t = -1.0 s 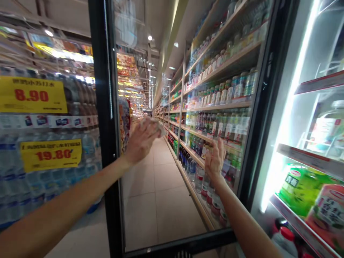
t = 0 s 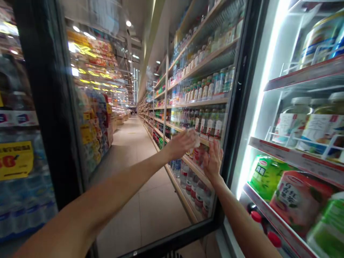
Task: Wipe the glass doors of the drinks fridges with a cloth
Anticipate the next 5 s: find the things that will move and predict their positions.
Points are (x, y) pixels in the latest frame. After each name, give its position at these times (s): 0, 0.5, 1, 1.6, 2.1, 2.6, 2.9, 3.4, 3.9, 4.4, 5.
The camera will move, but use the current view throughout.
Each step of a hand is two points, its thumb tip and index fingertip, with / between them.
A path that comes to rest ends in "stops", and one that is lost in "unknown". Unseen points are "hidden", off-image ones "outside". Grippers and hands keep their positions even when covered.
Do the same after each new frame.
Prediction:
crumpled white cloth: (194, 139) (199, 136) (166, 175) (123, 132) (151, 180) (167, 167) (179, 171) (191, 138) (161, 149) (138, 181) (150, 148)
left hand: (191, 146)/(197, 141) (196, 156)/(201, 151) (161, 170)/(170, 167) (125, 158)/(136, 151) (142, 185)/(153, 181) (165, 172)/(173, 169) (180, 168)/(186, 166) (189, 153)/(195, 149) (156, 157)/(164, 153) (128, 179)/(139, 176) (143, 156)/(152, 151)
right hand: (206, 153)/(210, 141) (210, 152)/(214, 140) (187, 157)/(187, 145) (167, 159)/(165, 145) (178, 163)/(178, 151) (192, 164)/(193, 152) (196, 163)/(198, 151) (202, 162)/(203, 150) (190, 159)/(192, 146) (171, 159)/(169, 146) (172, 157)/(171, 144)

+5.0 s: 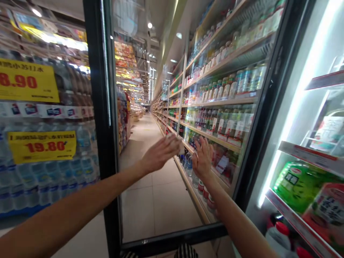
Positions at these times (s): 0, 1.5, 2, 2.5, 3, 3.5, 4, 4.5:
crumpled white cloth: (176, 144) (227, 155) (217, 145) (191, 154) (166, 168) (160, 155) (186, 181) (196, 157)
left hand: (170, 150)/(178, 147) (228, 153)/(232, 150) (213, 157)/(219, 152) (186, 164)/(194, 160) (157, 172)/(168, 169) (155, 176)/(165, 172) (182, 179)/(189, 177) (191, 168)/(198, 164)

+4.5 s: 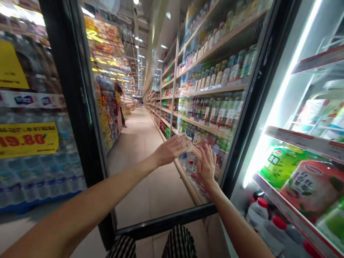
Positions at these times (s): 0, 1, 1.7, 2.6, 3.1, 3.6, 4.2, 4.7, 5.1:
crumpled white cloth: (185, 143) (164, 147) (213, 120) (200, 104) (182, 119) (187, 130) (193, 138) (177, 152) (170, 156)
left hand: (181, 154)/(188, 150) (148, 146)/(144, 129) (146, 129)/(141, 110) (151, 125)/(145, 105) (151, 125)/(145, 105) (150, 126)/(146, 107) (154, 141)/(154, 125) (157, 149)/(160, 136) (157, 151)/(160, 138)
right hand: (200, 160)/(201, 148) (172, 150)/(169, 140) (207, 118)/(214, 108) (193, 109)/(200, 97) (188, 122)/(189, 111) (188, 134)/(188, 122) (189, 145)/(192, 134) (185, 153)/(184, 145) (180, 155)/(179, 147)

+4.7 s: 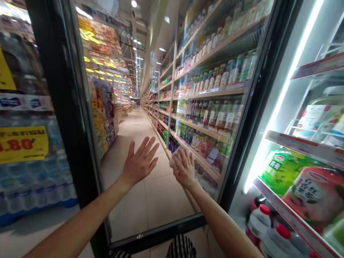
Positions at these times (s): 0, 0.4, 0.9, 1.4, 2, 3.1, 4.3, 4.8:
crumpled white cloth: (178, 158) (171, 163) (205, 155) (207, 157) (182, 163) (178, 149) (195, 129) (234, 112)
left hand: (156, 156)/(160, 143) (156, 158)/(160, 144) (156, 163)/(159, 149) (155, 165)/(158, 152) (155, 165)/(159, 152) (147, 147)/(145, 131) (147, 146)/(145, 129) (153, 120)/(150, 100)
right hand: (186, 160)/(185, 151) (181, 162)/(180, 153) (194, 162)/(198, 152) (196, 165)/(203, 154) (184, 166)/(183, 156) (190, 147)/(190, 137) (195, 132)/(195, 121) (220, 112)/(226, 100)

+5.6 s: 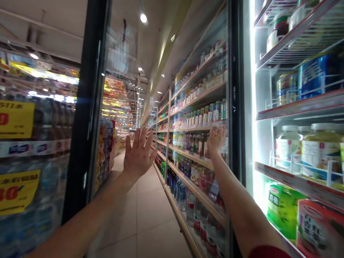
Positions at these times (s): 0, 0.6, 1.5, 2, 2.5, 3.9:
crumpled white cloth: (217, 133) (164, 158) (203, 170) (169, 194) (189, 193) (176, 205)
left hand: (155, 149)/(153, 132) (156, 157)/(153, 139) (151, 188)/(152, 170) (151, 196)/(153, 179) (151, 204)/(153, 186) (151, 213)/(154, 196)
right hand: (204, 133)/(205, 122) (175, 158)/(172, 148) (191, 181)/(194, 168) (177, 195)/(174, 184) (186, 200)/(186, 189) (181, 208)/(180, 197)

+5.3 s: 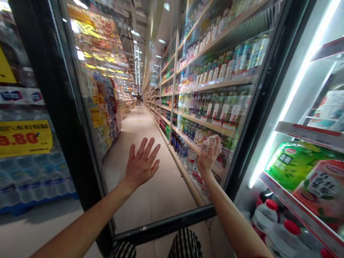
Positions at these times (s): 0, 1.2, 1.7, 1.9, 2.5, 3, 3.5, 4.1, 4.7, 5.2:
crumpled white cloth: (211, 144) (206, 141) (198, 148) (204, 145) (216, 139) (195, 144) (197, 143) (193, 149) (220, 142) (197, 152)
left hand: (158, 159)/(161, 145) (164, 155)/(166, 140) (164, 155)/(166, 140) (164, 155)/(166, 140) (168, 155)/(171, 141) stops
right hand: (203, 152)/(207, 141) (202, 148)/(206, 137) (196, 153)/(196, 142) (199, 152)/(201, 141) (204, 148)/(209, 137) (195, 150)/(196, 140) (197, 149)/(196, 138) (194, 153)/(195, 143) (208, 149)/(214, 138) (197, 157)/(198, 147)

